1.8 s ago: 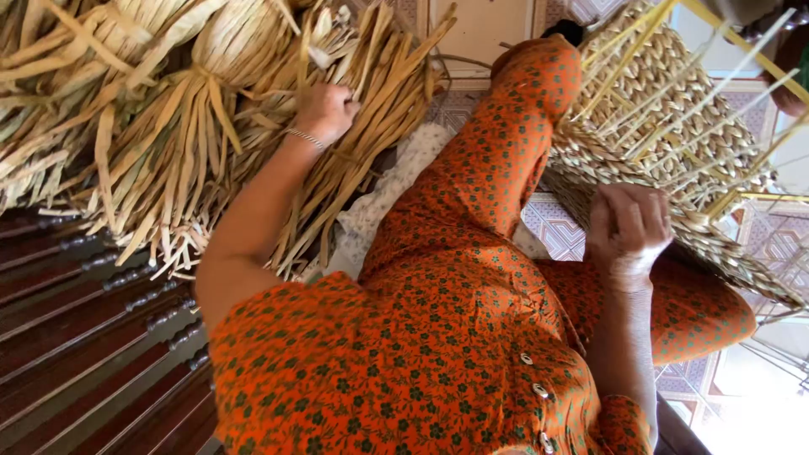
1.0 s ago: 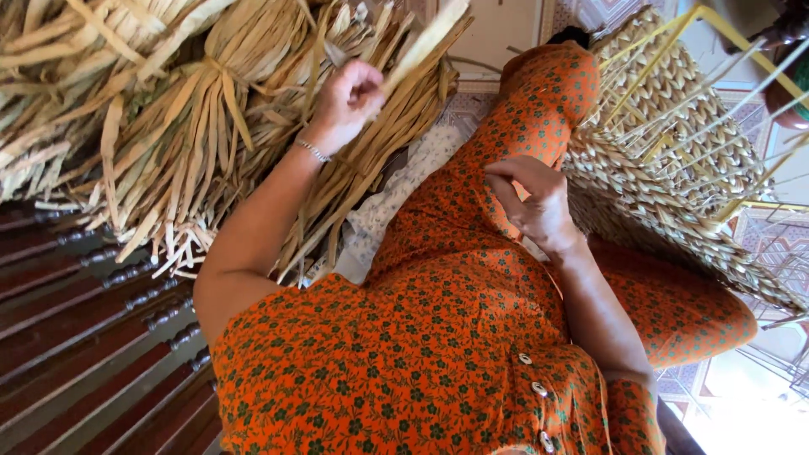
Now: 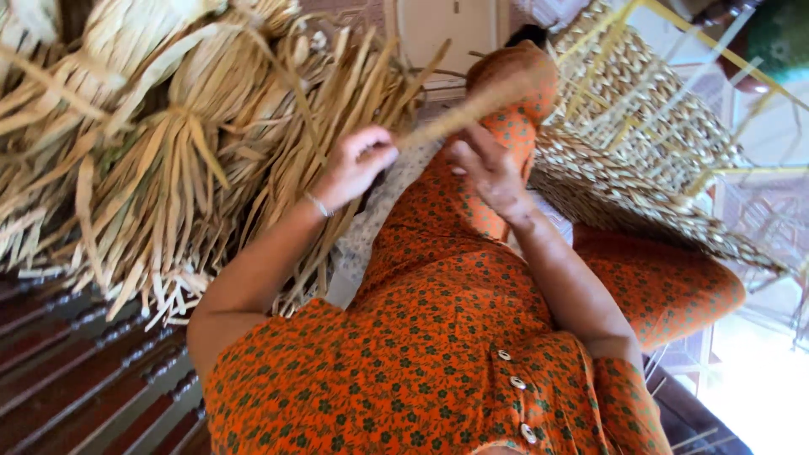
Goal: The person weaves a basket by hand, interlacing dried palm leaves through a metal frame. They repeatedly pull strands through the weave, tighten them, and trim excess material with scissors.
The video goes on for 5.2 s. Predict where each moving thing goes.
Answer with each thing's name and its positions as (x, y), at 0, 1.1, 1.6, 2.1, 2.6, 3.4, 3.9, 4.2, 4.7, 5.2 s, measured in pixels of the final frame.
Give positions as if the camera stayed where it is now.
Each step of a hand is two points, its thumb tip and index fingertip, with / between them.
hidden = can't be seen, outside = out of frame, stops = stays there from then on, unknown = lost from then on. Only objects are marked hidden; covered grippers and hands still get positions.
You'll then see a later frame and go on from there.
woven basket on yellow metal frame: (645, 133) (645, 133) (693, 155) (681, 154) (681, 156) (671, 161) (670, 155) (673, 156) (673, 160) (669, 165)
tan dried leaf strip: (411, 139) (624, 153) (550, 114) (609, 135) (627, 163) (634, 185) (635, 199) (685, 202) (689, 198) (659, 208)
left hand: (391, 152)/(392, 148) (597, 122)/(604, 106) (481, 67)/(489, 53) (608, 174)/(632, 128) (604, 166)/(634, 156) (614, 158)/(622, 156) (613, 147)/(631, 140) (619, 175)/(645, 167) (661, 179)/(671, 168) (656, 155)/(677, 138)
right hand: (455, 147)/(446, 131) (671, 170)/(666, 169) (630, 148)/(641, 161) (658, 182)/(669, 186) (656, 173)/(665, 163) (657, 184)/(677, 203) (641, 230)/(667, 223) (733, 232)/(747, 234) (712, 204)/(714, 222) (680, 212)/(692, 209)

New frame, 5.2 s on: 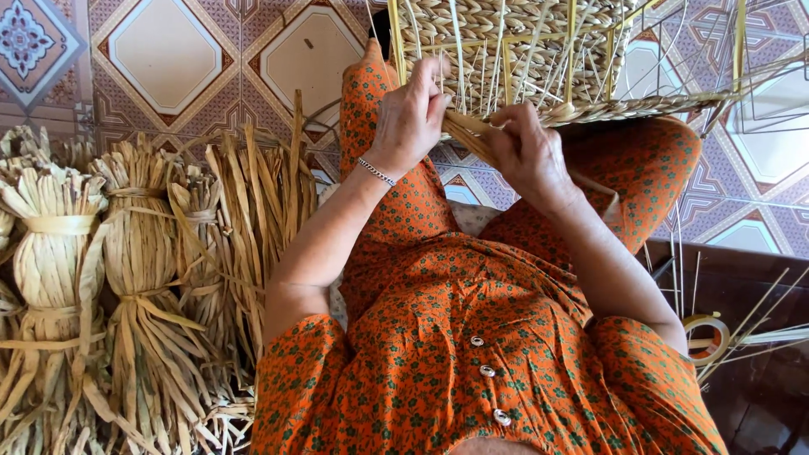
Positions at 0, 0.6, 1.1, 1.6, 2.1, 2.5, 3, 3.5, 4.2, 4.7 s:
tan dried leaf strip: (478, 133) (479, 122) (490, 111) (479, 119) (533, 146) (537, 113) (513, 116) (527, 127) (533, 117) (507, 124)
left hand: (448, 90)/(444, 69) (456, 137)/(467, 101) (460, 116)/(459, 102) (456, 93)/(449, 88) (469, 92)/(478, 88) (495, 122)/(482, 114) (474, 96)/(470, 94) (493, 102)/(507, 91) (501, 103)/(501, 102) (493, 88)/(496, 80)
right hand: (488, 128)/(500, 116) (492, 130)/(491, 124) (496, 106)/(521, 114) (487, 117)/(508, 118) (542, 153)/(568, 139) (570, 99)/(575, 113) (513, 106)/(532, 102) (523, 133)/(538, 123) (523, 107)/(537, 101) (518, 121)/(531, 120)

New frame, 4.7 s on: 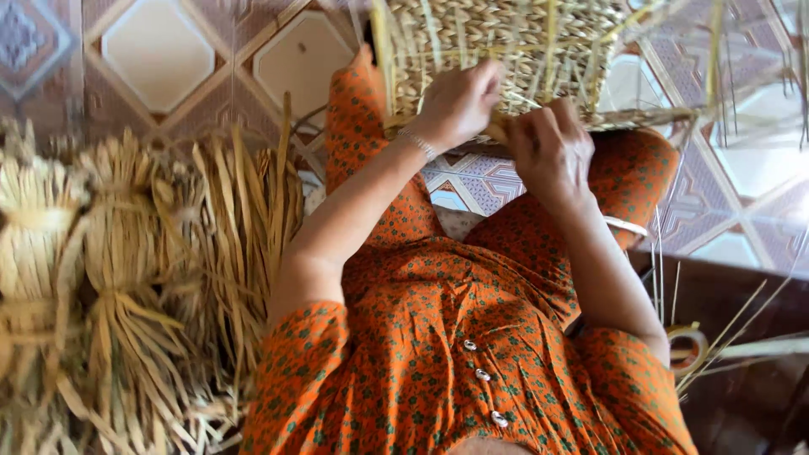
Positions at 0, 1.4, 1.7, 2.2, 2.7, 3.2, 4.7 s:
woven basket on yellow metal frame: (512, 66) (477, 75) (482, 71) (489, 67) (489, 67) (494, 66) (504, 60)
tan dried leaf strip: (503, 129) (480, 111) (486, 113) (536, 175) (536, 175) (536, 175) (565, 129)
long tapered dried leaf strip: hidden (274, 185) (292, 173) (332, 185) (399, 207) (679, 195) (625, 182)
left hand: (490, 94)/(494, 85) (257, 192)/(258, 194) (276, 147)/(285, 154) (346, 177)/(339, 165) (413, 183)/(423, 179) (442, 130)/(446, 120) (474, 83)/(489, 71)
right hand: (514, 126)/(527, 125) (514, 130)/(508, 112) (513, 130)/(510, 114) (464, 158)/(462, 140) (448, 162)/(437, 140) (620, 202)/(624, 194) (512, 160)/(533, 137)

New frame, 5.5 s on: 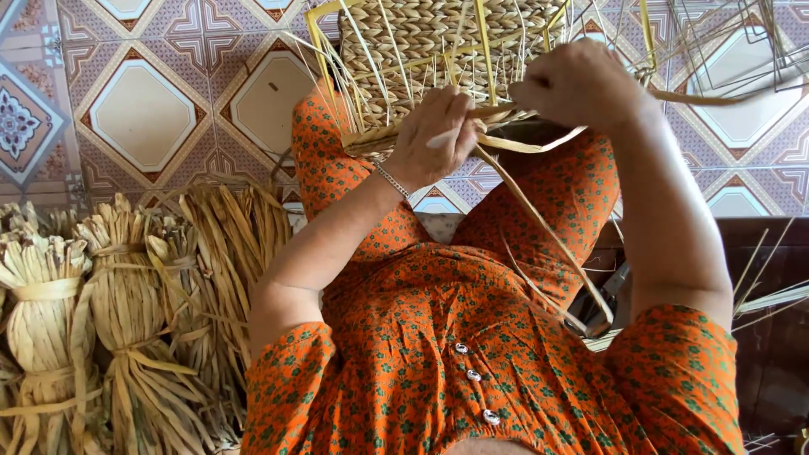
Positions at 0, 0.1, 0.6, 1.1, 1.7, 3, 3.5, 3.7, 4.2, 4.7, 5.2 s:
woven basket on yellow metal frame: (455, 66) (455, 66) (455, 64) (454, 67) (455, 68) (457, 73) (454, 71) (454, 72) (447, 69) (442, 76) (450, 78)
long tapered dried leaf strip: (506, 109) (500, 103) (480, 116) (539, 103) (563, 110) (494, 72) (503, 43) (506, 70) (476, 126) (497, 172) (550, 155)
left hand: (470, 119)/(468, 107) (465, 115)/(467, 101) (454, 96)/(449, 92) (472, 88)/(485, 78) (469, 108)/(476, 108) (487, 119)/(477, 113) (490, 120)/(482, 110) (476, 122)/(473, 108) (434, 114)/(443, 119) (433, 127)/(441, 123) (488, 109)/(476, 116)
right hand: (520, 88)/(537, 96) (521, 87)/(534, 93) (491, 112)/(516, 115) (499, 170)/(523, 142) (663, 119)/(685, 104) (505, 79)/(488, 75) (528, 64)/(524, 50) (528, 105)/(526, 105) (498, 166)/(488, 171) (525, 247)/(535, 243) (594, 197)/(578, 191)

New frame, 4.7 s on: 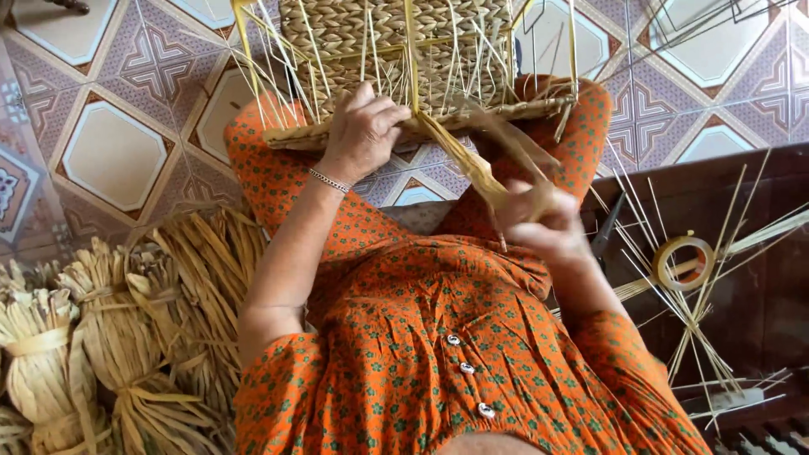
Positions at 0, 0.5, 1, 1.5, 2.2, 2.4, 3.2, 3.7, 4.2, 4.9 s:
long tapered dried leaf strip: (468, 162) (523, 136) (490, 132) (493, 127) (504, 140) (491, 141) (513, 128) (512, 134) (484, 117) (515, 123)
left hand: (402, 122)/(410, 117) (455, 97)/(444, 106) (437, 138)/(455, 107) (459, 130)/(458, 111) (452, 91)/(448, 77) (457, 88)/(450, 85) (459, 116)/(470, 109) (464, 127)/(474, 109) (453, 102)/(457, 106) (463, 107)/(486, 99)
right hand: (505, 234)/(514, 229) (573, 172)/(558, 168) (507, 154)/(505, 137) (522, 126)/(530, 122) (525, 148)/(530, 146) (525, 159)/(528, 162) (540, 142)/(549, 127) (544, 131)/(558, 146) (482, 106)/(516, 103) (542, 131)/(552, 127)

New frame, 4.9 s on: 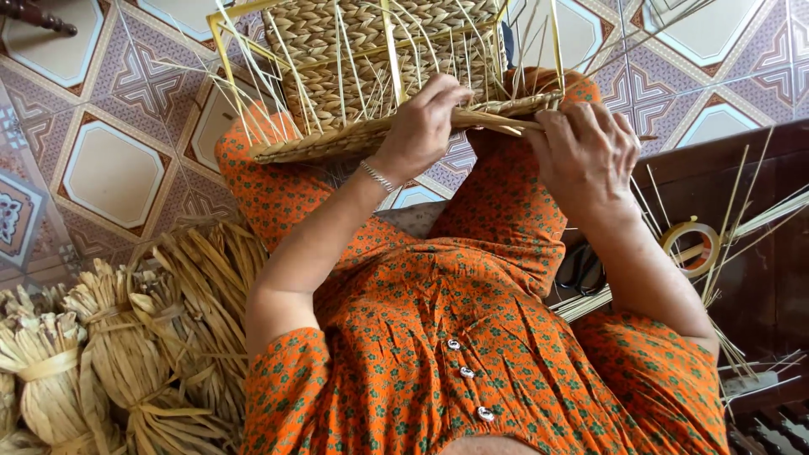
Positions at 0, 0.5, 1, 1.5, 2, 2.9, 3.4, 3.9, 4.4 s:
woven basket on yellow metal frame: (389, 76) (387, 73) (391, 75) (396, 75) (389, 69) (401, 81) (393, 79) (414, 75) (348, 100)
long tapered dried leaf strip: (499, 121) (506, 113) (478, 118) (500, 126) (502, 139) (510, 144) stops
narrow dried leaf strip: hidden hidden hidden hidden hidden hidden (209, 298) (196, 241) (398, 187)
left hand: (448, 108)/(469, 98) (465, 119)/(474, 94) (464, 96)/(459, 94) (470, 88)/(467, 78) (463, 94)/(463, 79) (165, 216)/(167, 208) (210, 280)/(209, 287) (187, 239)/(194, 243) (367, 202)/(368, 195)
right hand: (525, 128)/(534, 124) (536, 95)/(550, 103) (487, 93)/(514, 98) (521, 134)/(523, 102) (497, 112)/(494, 81) (572, 69)/(560, 67) (531, 69)/(525, 73) (575, 55)/(580, 45) (414, 180)/(399, 157)

